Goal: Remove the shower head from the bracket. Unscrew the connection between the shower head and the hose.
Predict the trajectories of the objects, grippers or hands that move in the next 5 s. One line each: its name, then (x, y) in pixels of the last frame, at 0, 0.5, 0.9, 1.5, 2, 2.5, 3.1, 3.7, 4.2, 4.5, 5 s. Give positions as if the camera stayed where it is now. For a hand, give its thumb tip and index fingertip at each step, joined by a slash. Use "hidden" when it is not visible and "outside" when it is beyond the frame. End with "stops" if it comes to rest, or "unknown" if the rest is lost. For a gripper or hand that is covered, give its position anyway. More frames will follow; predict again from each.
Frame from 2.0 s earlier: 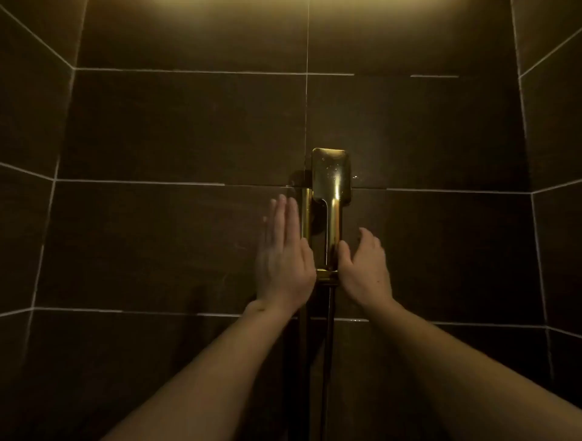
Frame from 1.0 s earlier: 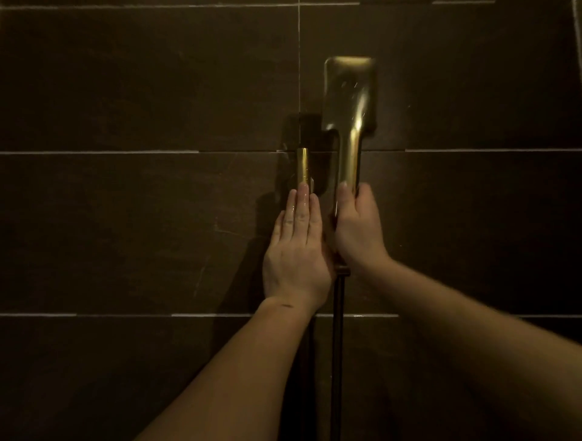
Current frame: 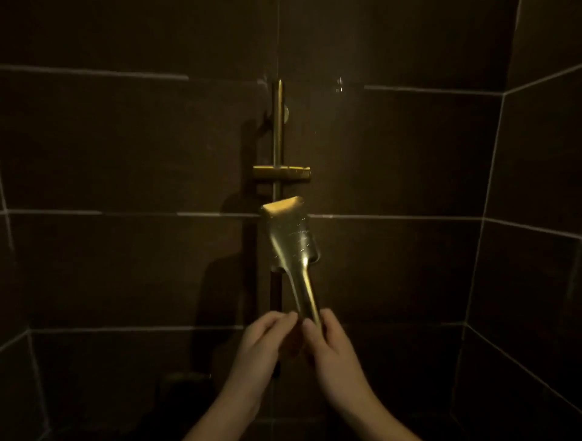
gold rectangular shower head: (296, 258) outside outside outside outside outside outside outside outside outside outside
left hand: (301, 313)/(309, 322) outside outside outside outside outside outside outside outside outside outside
right hand: (304, 320)/(296, 324) outside outside outside outside outside outside outside outside outside outside

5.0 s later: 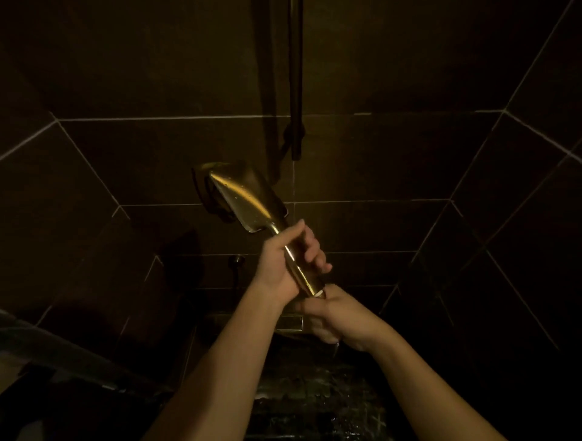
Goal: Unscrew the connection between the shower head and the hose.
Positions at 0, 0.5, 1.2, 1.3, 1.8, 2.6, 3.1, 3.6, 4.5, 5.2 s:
gold rectangular shower head: (268, 218) (261, 218) (299, 196) (287, 200) (260, 212) (288, 189) (290, 192) (298, 186) (296, 178) (261, 155)
flexible metal shower hose: (333, 353) (304, 377) (308, 368) (309, 367) (311, 362) (327, 359) (320, 359) (319, 349) (323, 343) (326, 316)
left hand: (306, 219)/(309, 241) (303, 220)/(300, 245) (324, 207)/(322, 226) (323, 207)/(318, 221) (303, 209)/(302, 230) (317, 197)/(306, 230) (325, 210)/(327, 237) (298, 196)/(335, 208) (327, 197)/(314, 182) (305, 152)/(304, 178)
right hand: (297, 308)/(303, 310) (293, 312)/(302, 315) (299, 286)/(302, 296) (305, 282)/(305, 294) (307, 287)/(305, 293) (292, 304)/(306, 307) (292, 305)/(302, 319) (302, 277)/(300, 288) (312, 267)/(311, 276) (306, 240)/(306, 247)

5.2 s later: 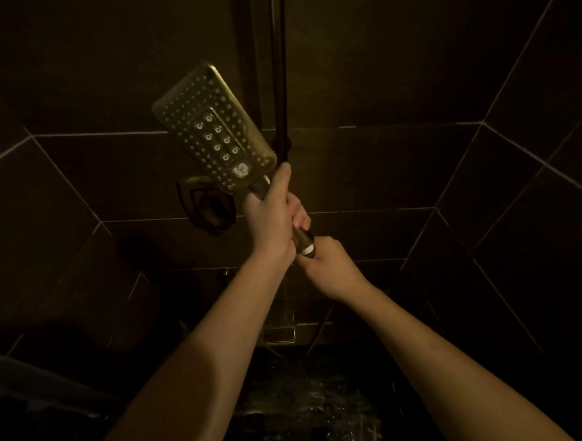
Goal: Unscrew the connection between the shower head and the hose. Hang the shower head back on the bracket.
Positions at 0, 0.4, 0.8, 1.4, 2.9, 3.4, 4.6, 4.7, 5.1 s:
gold rectangular shower head: (246, 173) (201, 161) (215, 157) (216, 151) (243, 152) outside outside outside outside
flexible metal shower hose: (316, 336) (357, 318) (376, 306) (368, 306) (360, 303) (340, 171) (308, 41) (308, 48) (312, 55)
left hand: (291, 170)/(290, 197) (248, 168)/(244, 184) (236, 165)/(236, 177) (248, 167)/(244, 174) (255, 168)/(253, 167) outside outside outside outside
right hand: (294, 257)/(294, 265) (335, 243)/(334, 247) (359, 234)/(358, 237) (359, 229)/(361, 225) (359, 196)/(361, 201) outside outside outside outside

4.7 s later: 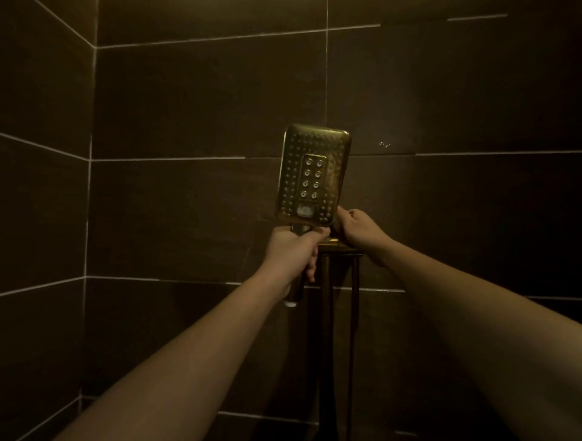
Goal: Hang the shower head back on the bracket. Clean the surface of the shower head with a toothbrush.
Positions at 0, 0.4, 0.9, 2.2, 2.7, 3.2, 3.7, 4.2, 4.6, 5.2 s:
gold rectangular shower head: (306, 214) (287, 227) (280, 242) hidden hidden hidden outside outside outside outside
flexible metal shower hose: (353, 350) (357, 355) (350, 370) hidden hidden hidden (346, 383) stops
left hand: (328, 231)/(319, 248) (319, 243)/(308, 262) (317, 265)/(303, 283) unknown
right hand: (335, 204)/(333, 225) (350, 226)/(340, 237) (349, 229)/(356, 242) unknown

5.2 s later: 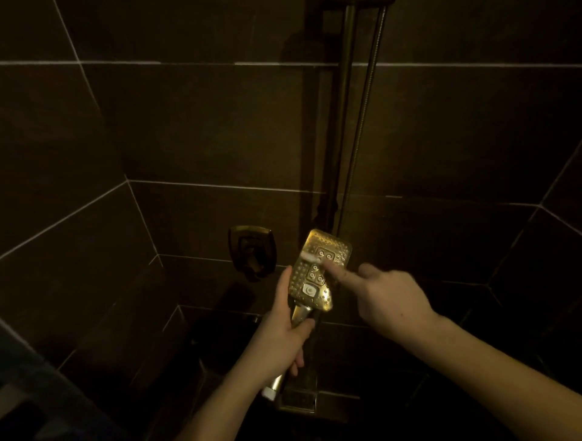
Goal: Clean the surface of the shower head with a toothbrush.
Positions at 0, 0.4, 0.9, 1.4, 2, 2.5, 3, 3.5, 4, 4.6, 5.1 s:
gold rectangular shower head: (308, 296) (318, 293) (326, 296) (326, 294) (321, 295) (321, 299) (318, 299) (321, 304) (320, 301) (322, 311) (319, 312)
white toothbrush: (333, 269) (328, 293) (352, 258) (356, 257) (337, 293) (359, 251) (332, 294) (345, 285) (344, 281) (327, 303) (332, 288)
left hand: (315, 319)/(293, 259) (321, 321)/(294, 262) (329, 320)/(310, 268) (328, 319)/(307, 264) (325, 321)/(306, 268) (324, 325)/(304, 273) (321, 327)/(303, 275) (322, 330)/(311, 278) (310, 326)/(319, 265) (308, 333)/(324, 273) (306, 335)/(319, 275)
right hand: (350, 281)/(324, 245) (357, 329)/(325, 279) (373, 281)/(349, 240) (380, 287)/(357, 242) (368, 329)/(338, 281) (382, 277)/(361, 236) (352, 313)/(325, 273) (365, 305)/(341, 266) (370, 292)/(334, 268) (358, 304)/(315, 288) (364, 293)/(348, 282)

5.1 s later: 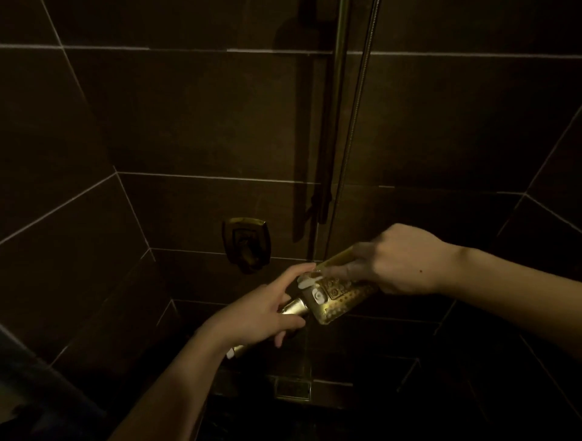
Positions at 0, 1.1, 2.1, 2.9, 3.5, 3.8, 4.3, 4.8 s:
gold rectangular shower head: (317, 298) (299, 275) (297, 278) (308, 284) (313, 282) (310, 291) (295, 297) (293, 306)
white toothbrush: (329, 275) (330, 284) (344, 295) (359, 273) (369, 261) (380, 241) (381, 258) (376, 273)
left hand: (305, 321)/(317, 262) (308, 302)/(276, 251) (307, 307)/(274, 253) (316, 316)/(289, 258) (322, 317)/(296, 257) (304, 326)/(305, 254) (283, 326)/(296, 260) (278, 331)/(294, 267)
right hand: (361, 279)/(345, 269) (370, 314)/(330, 274) (387, 324)/(343, 285) (397, 303)/(359, 264) (401, 294)/(367, 253) (421, 254)/(376, 226) (423, 257)/(374, 242) (415, 275)/(368, 261)

